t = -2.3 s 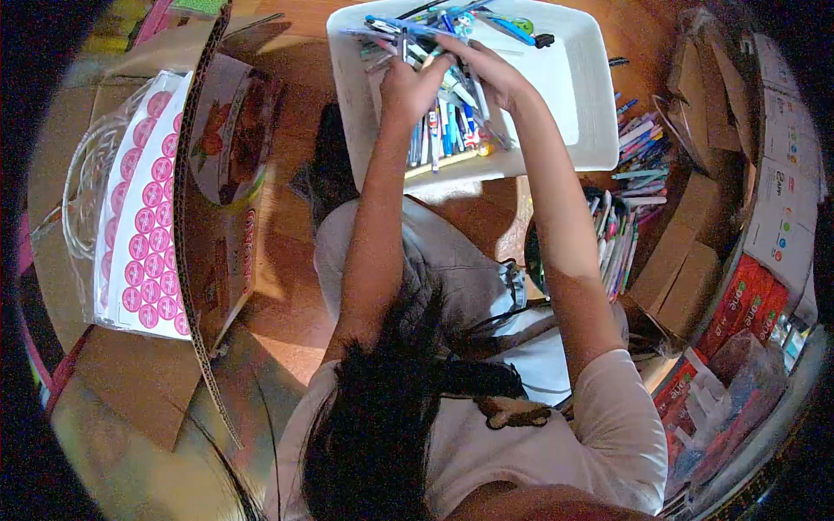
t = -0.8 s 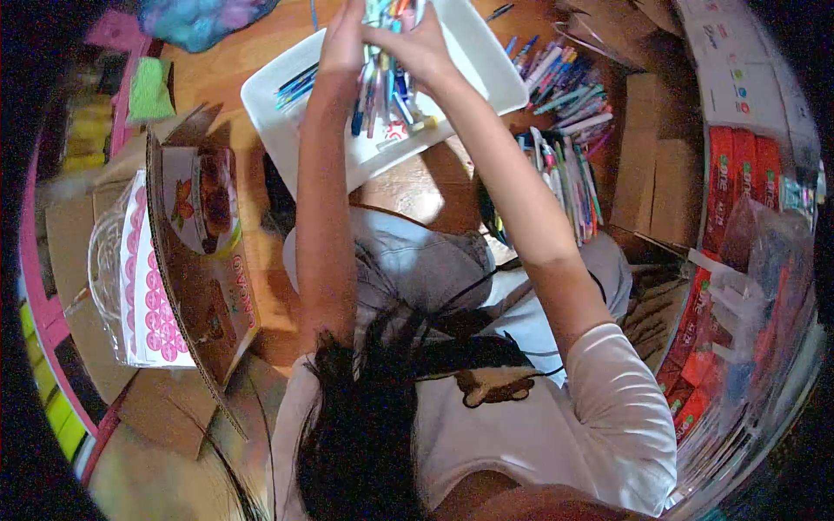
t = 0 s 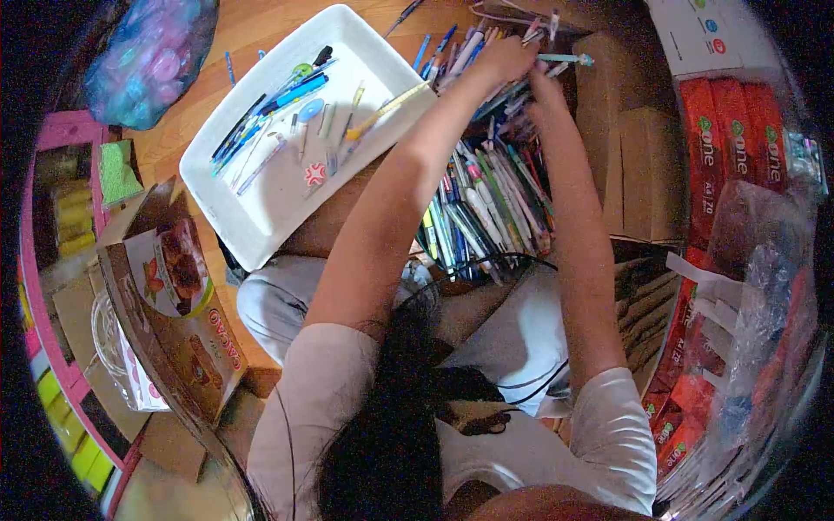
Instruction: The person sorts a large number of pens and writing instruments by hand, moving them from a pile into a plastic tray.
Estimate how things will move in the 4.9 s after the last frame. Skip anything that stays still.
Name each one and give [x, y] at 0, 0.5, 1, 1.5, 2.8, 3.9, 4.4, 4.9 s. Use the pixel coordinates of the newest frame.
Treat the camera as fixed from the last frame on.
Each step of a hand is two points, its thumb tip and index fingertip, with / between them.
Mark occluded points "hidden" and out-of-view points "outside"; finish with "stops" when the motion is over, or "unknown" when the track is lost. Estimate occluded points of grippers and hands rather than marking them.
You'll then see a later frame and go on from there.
large bunch of assorted pens: [519, 76] [502, 83] [489, 90] hidden hidden hidden hidden hidden
handful of thin pens: [250, 138] [250, 138] [250, 138] [254, 123] [291, 135] [389, 166] [384, 193] [384, 193]
handful of blue pens: hidden hidden hidden hidden [312, 104] [312, 104] [312, 104] [331, 103]
left hand: [530, 52]/[526, 43] [506, 59]/[496, 51] [374, 79]/[385, 63] [244, 165]/[233, 148] [279, 165]/[266, 155] [404, 181]/[376, 163] [251, 128]/[247, 121] [347, 124]/[312, 103]
right hand: [529, 53]/[522, 60] [509, 59]/[504, 62] [526, 105]/[530, 93] [397, 134]/[383, 112] [362, 125]/[358, 114] [514, 217]/[501, 209] [494, 210]/[483, 203] [461, 215]/[450, 210]

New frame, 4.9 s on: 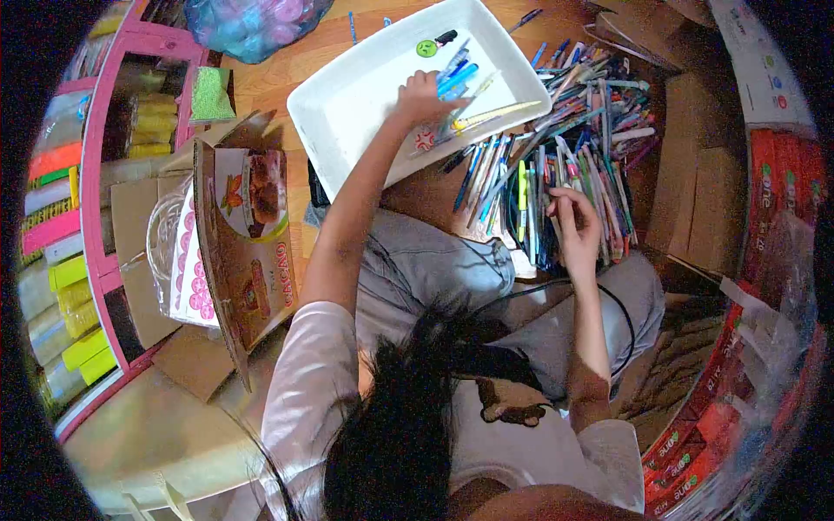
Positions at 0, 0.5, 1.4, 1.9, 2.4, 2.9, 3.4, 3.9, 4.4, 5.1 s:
white plastic tray: [414, 91] [414, 91] [414, 91] [414, 91] [414, 91] [414, 101] [409, 101] [465, 96] [398, 98] [305, 250]
handful of blue pens: [451, 81] [490, 127] [481, 134] [504, 186] [468, 188] stops
yellow pen with topper: [496, 113] [495, 127] [490, 150] [500, 193] [466, 190] stops
left hand: [464, 102]/[433, 76] [503, 143]/[481, 126] [479, 169]/[465, 140] [489, 211]/[482, 186] [425, 176]/[399, 152] [306, 147]/[307, 145] [288, 183]/[286, 173] [312, 209]/[293, 196] [264, 254]/[226, 245] [157, 411]/[143, 391]
right hand: [562, 199]/[552, 194] [568, 205]/[557, 199] [567, 212]/[556, 205] [570, 214]/[558, 207] [566, 207]/[557, 199] [549, 200]/[539, 192] [563, 211]/[552, 204] [569, 214]/[559, 205] [559, 212]/[549, 204] [522, 230]/[509, 167]

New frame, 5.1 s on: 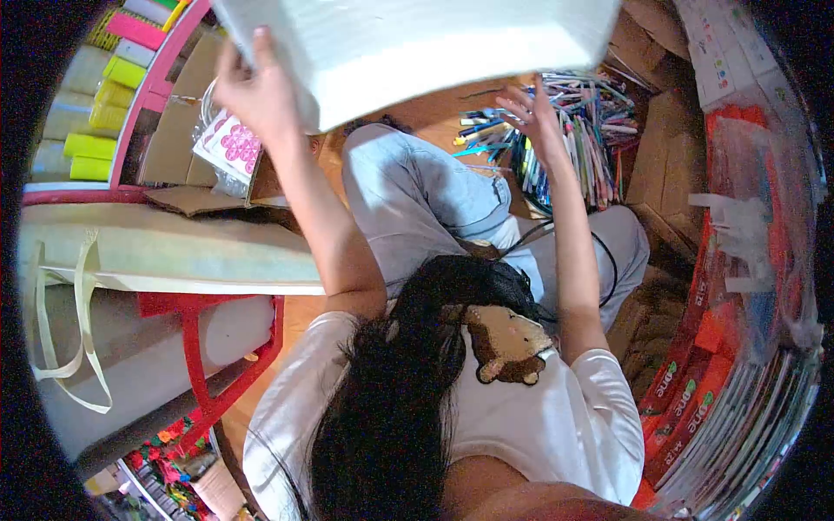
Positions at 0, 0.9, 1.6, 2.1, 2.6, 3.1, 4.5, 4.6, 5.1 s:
white plastic tray: [417, 42] [549, 120] [498, 100] [431, 83] [416, 92] [420, 102] [426, 110] [430, 115] [417, 95]
yellow pen with topper: [485, 134] [485, 134] [485, 134] [485, 134] [485, 134] [485, 134] [425, 111] [405, 118] [407, 132]
dark grey cloth: hidden [414, 77] [448, 16] hidden hidden hidden hidden hidden hidden
left hand: [271, 27]/[264, 24] [411, 61]/[399, 55] [400, 95]/[396, 93] [357, 111]/[348, 109] [350, 112]/[339, 113] [357, 93]/[350, 100] [371, 104]/[368, 110] [369, 107]/[365, 111] [405, 131]/[410, 127]
right hand: [535, 94]/[529, 81] [618, 158]/[608, 151] [593, 133]/[578, 123] [579, 132]/[572, 123] [525, 132]/[521, 124] [495, 134]/[492, 123] [446, 113]/[445, 107] [426, 123]/[426, 118] [420, 128]/[419, 126]

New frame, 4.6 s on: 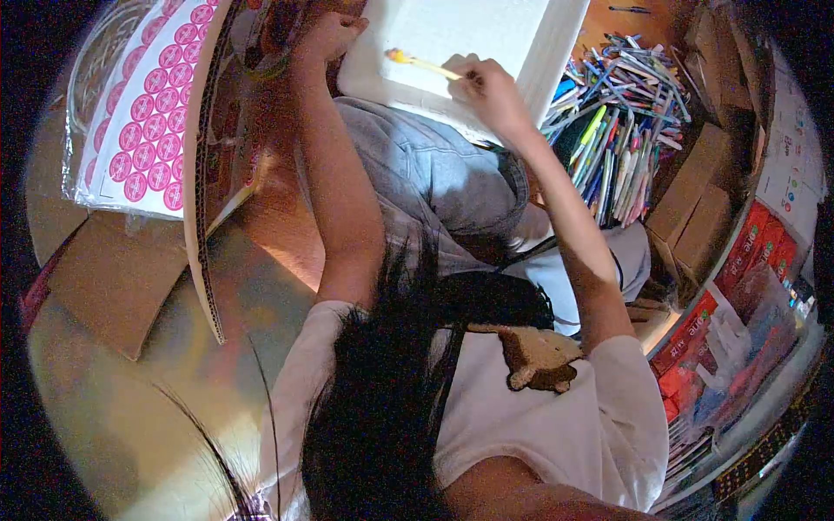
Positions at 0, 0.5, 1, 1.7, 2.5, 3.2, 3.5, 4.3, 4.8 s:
yellow pen with topper: [430, 66] [429, 87] [442, 92] stops
slim white pen: hidden hidden hidden [626, 77] [416, 26] [446, 74] [457, 66] [453, 86] hidden
left hand: [356, 26]/[345, 27] [420, 78]/[427, 72] [410, 80]/[417, 72] [408, 79]/[418, 71] [416, 22]/[417, 16] [406, 53]/[408, 46] [411, 50]/[413, 33] [445, 52]/[442, 47] [434, 45]/[432, 39]
right hand: [467, 84]/[466, 75] [455, 90]/[452, 84] [568, 139]/[564, 125] [626, 87]/[625, 70] [411, 42]/[412, 38] [491, 98]/[498, 95] [517, 108]/[518, 106] [502, 82]/[504, 78] [577, 112]/[580, 103]

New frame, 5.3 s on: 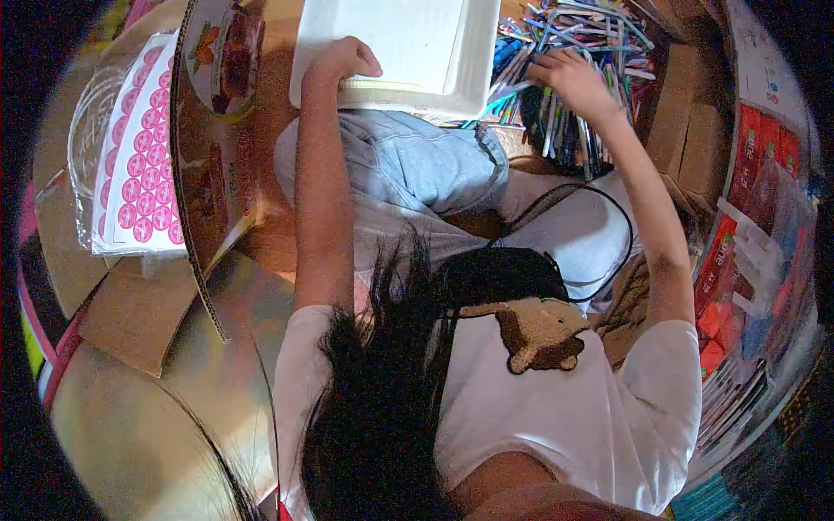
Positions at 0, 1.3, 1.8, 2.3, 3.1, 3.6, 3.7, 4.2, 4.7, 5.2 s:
yellow pen with topper: [384, 86] [384, 86] [384, 86] [384, 86] [384, 86] [384, 86] [384, 86] [384, 86] [358, 66] [330, 55]
pale purple pen: hidden hidden hidden [512, 91] [406, 67] [403, 76] [403, 76] [403, 76] [349, 60] [320, 45]
lavender pen: hidden hidden hidden hidden hidden hidden [507, 99] [408, 74] [347, 60] [317, 43]
left hand: [373, 74]/[370, 66] [390, 82]/[397, 75] [389, 82]/[395, 73] [389, 82]/[396, 74] [379, 48]/[378, 45] [388, 73]/[392, 68] [388, 73]/[392, 68] [384, 34]/[384, 31] outside outside
right hand: [546, 78]/[535, 70] [520, 55]/[515, 48] [504, 108]/[491, 94] [536, 103]/[526, 96] [459, 72]/[448, 62] [476, 69]/[468, 58] [507, 71]/[505, 59] [441, 85]/[442, 69] [383, 50]/[366, 43] [346, 32]/[333, 28]

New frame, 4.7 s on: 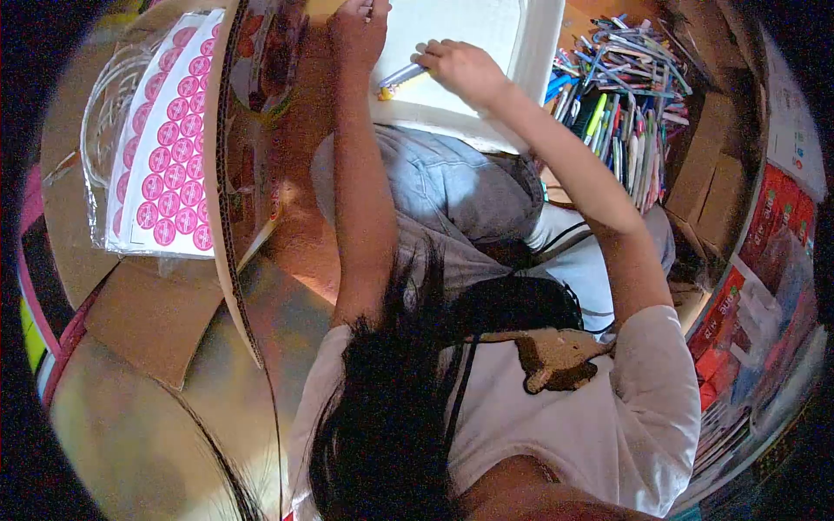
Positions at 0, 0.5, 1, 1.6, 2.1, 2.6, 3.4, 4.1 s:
white plastic tray: [463, 55] [463, 55] [463, 55] [462, 37] [467, 21] [470, 44] stops
yellow pen with topper: [410, 81] [383, 65] [419, 55] stops
pale purple pen: [405, 76] [377, 54] [425, 35] stops
lavender pen: [401, 74] [374, 52] [421, 34] stops
cream white pen: hidden hidden hidden [567, 101] [576, 53] [422, 50] [422, 67] [422, 67]
thick blue pen: hidden hidden [556, 87] [556, 87] hidden hidden [575, 61] [564, 48]
left hand: outside outside [411, 46]/[409, 40] [379, 16]/[367, 7] [378, 20]/[358, 16] outside [423, 40]/[420, 22] [441, 8]/[432, 7]
right hand: [436, 66]/[419, 55] [400, 41]/[386, 34] [583, 131]/[586, 124] [549, 124]/[557, 128] [566, 76]/[570, 78] [422, 58]/[432, 61] [579, 86]/[570, 58] [595, 86]/[596, 85]

